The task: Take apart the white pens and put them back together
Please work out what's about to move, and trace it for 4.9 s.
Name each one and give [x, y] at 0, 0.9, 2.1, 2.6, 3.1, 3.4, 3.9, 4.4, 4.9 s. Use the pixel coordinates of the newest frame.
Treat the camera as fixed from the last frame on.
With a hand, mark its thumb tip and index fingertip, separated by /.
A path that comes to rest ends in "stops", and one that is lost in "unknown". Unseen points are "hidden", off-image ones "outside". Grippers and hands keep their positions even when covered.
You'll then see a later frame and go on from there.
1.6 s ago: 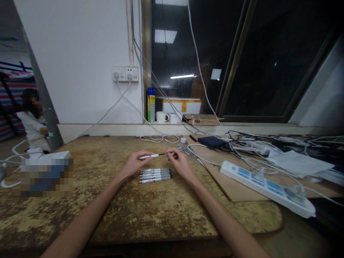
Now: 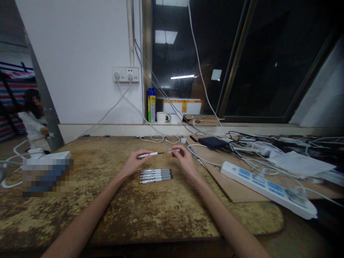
grey pen grip section: [175, 150] [173, 151] [165, 157] stops
left hand: [152, 156]/[154, 153] [153, 156]/[155, 154] [156, 160]/[159, 157] stops
right hand: [173, 150]/[172, 149] [170, 151]/[169, 151] [168, 153]/[164, 156] [167, 156]/[163, 156] stops

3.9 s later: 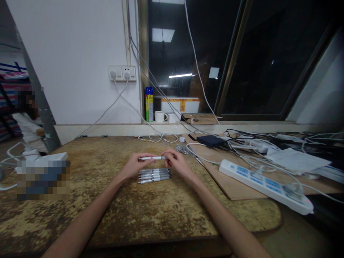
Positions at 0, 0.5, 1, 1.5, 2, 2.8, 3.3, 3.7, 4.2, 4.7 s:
white pen (barrel with clip): [152, 158] [152, 158] [152, 158] [152, 158] [152, 158] [151, 154] [166, 146] [172, 147] stops
grey pen grip section: [163, 158] [163, 157] [163, 158] [163, 158] [163, 158] [149, 171] [161, 159] [164, 157] stops
left hand: [155, 160]/[158, 157] [155, 160]/[158, 157] [155, 160]/[158, 158] [153, 159]/[157, 160] [155, 160]/[157, 161] [154, 157]/[155, 159] [141, 147]/[146, 153] [144, 151]/[148, 156] stops
right hand: [165, 155]/[161, 156] [164, 156]/[161, 157] [164, 154]/[161, 156] [164, 155]/[160, 156] [164, 155]/[161, 157] [151, 149]/[149, 150] [172, 133]/[168, 140] [179, 135]/[176, 140] [181, 136]/[178, 140] [183, 137]/[179, 139]

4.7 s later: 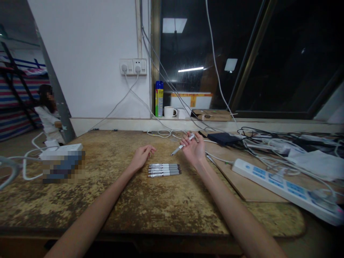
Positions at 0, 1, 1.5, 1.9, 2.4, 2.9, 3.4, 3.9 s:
white pen (barrel with clip): [185, 143] [186, 142] [185, 143] [185, 143] [186, 142] [177, 146] [162, 151] [160, 159]
grey pen grip section: [176, 151] [176, 150] [176, 150] [176, 151] [176, 151] [174, 159] [171, 156] [172, 159]
left hand: [153, 147]/[156, 152] [153, 147]/[156, 151] [153, 147]/[157, 152] [153, 147]/[157, 152] [154, 147]/[158, 151] [157, 146]/[159, 146] [162, 151]/[162, 150] [158, 158]/[157, 160]
right hand: [194, 132]/[190, 135] [196, 132]/[192, 133] [195, 133]/[192, 133] [195, 133]/[192, 133] [195, 131]/[191, 133] [179, 135]/[178, 139] [165, 150]/[166, 154] [170, 161]/[171, 163]

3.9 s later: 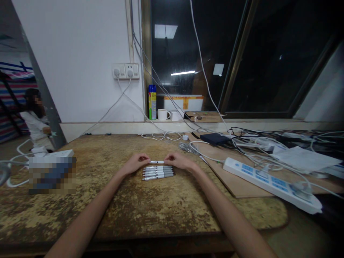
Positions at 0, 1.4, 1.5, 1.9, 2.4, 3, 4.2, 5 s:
white pen (barrel with clip): [155, 162] [157, 165] [158, 166] [158, 165] [159, 160] [158, 153] stops
white pen with grey grip: [157, 167] [157, 167] [158, 169] [159, 168] [159, 162] [159, 155] stops
white pen with grey grip: [158, 171] [158, 171] [158, 171] [159, 171] [159, 164] [159, 157] stops
white pen with grey grip: [158, 173] [158, 173] [158, 174] [159, 174] [159, 167] [159, 160] stops
white pen (barrel with clip): [157, 177] [157, 177] [158, 178] [158, 177] [159, 170] [158, 162] stops
grey pen grip section: [166, 162] [166, 165] [167, 165] [167, 164] [168, 160] [167, 153] stops
grey pen grip section: [169, 176] [169, 176] [168, 176] [169, 175] [169, 168] [167, 161] stops
left hand: [152, 161]/[151, 163] [145, 160]/[147, 157] [147, 161]/[147, 156] [147, 159]/[147, 155] [148, 154]/[150, 151] [148, 147]/[150, 146] [142, 153]/[144, 149] [144, 162]/[149, 160]
right hand: [164, 164]/[165, 166] [172, 163]/[169, 160] [170, 163]/[167, 158] [171, 161]/[168, 154] [172, 155]/[168, 149] [170, 148]/[167, 145] [175, 153]/[172, 150] [177, 159]/[173, 156]

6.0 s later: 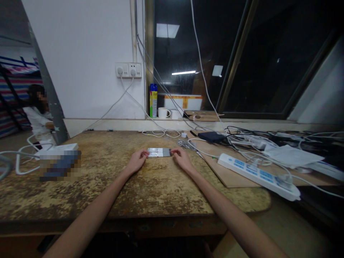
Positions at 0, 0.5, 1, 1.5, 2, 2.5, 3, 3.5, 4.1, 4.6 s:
white pen (barrel with clip): [158, 156] [158, 156] [158, 156] [160, 153] [161, 151] stops
left hand: [145, 156]/[150, 155] [146, 156]/[150, 155] [147, 156]/[151, 155] [160, 154]/[163, 150] [164, 150]/[164, 150] [157, 153]/[161, 153] [162, 151]/[162, 154] [162, 152]/[163, 153] [161, 151]/[161, 155] [161, 151]/[160, 156]
right hand: [176, 154]/[171, 152] [174, 156]/[169, 155] [171, 157]/[168, 155] [169, 150]/[167, 151] [165, 152]/[163, 151] [169, 153]/[165, 156] [165, 152]/[165, 152] [165, 151]/[164, 154] [163, 151]/[162, 152] [164, 151]/[163, 150]

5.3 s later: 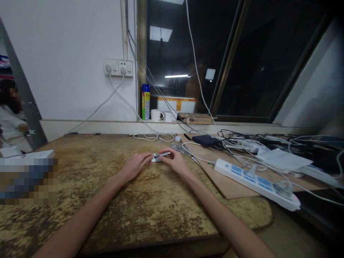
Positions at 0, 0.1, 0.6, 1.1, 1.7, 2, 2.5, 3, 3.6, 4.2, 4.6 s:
white pen (barrel with clip): [151, 156] [148, 157] [145, 156] [146, 156] [144, 155] [139, 152] stops
thin black ink refill: hidden [156, 155] [154, 154] [156, 155] [156, 154] [162, 149] stops
grey pen grip section: [163, 154] [165, 153] [170, 152] [172, 154] [172, 153] [172, 152] [172, 151] [172, 151] [171, 157] hidden hidden
left hand: [152, 158]/[155, 161] [154, 158]/[158, 158] [151, 157]/[154, 156] [152, 158]/[155, 157] [151, 157]/[153, 153] [144, 153]/[146, 151] [144, 154]/[146, 151] [143, 155]/[147, 151] [144, 154]/[148, 152] stops
right hand: [159, 157]/[160, 154] [160, 156]/[160, 153] [166, 151]/[166, 150] [165, 152]/[162, 156] [164, 151]/[163, 159] [169, 147]/[168, 154] [166, 150]/[165, 150] [166, 149]/[166, 151] [171, 145]/[169, 156] [169, 147]/[169, 153] [168, 150]/[167, 150]

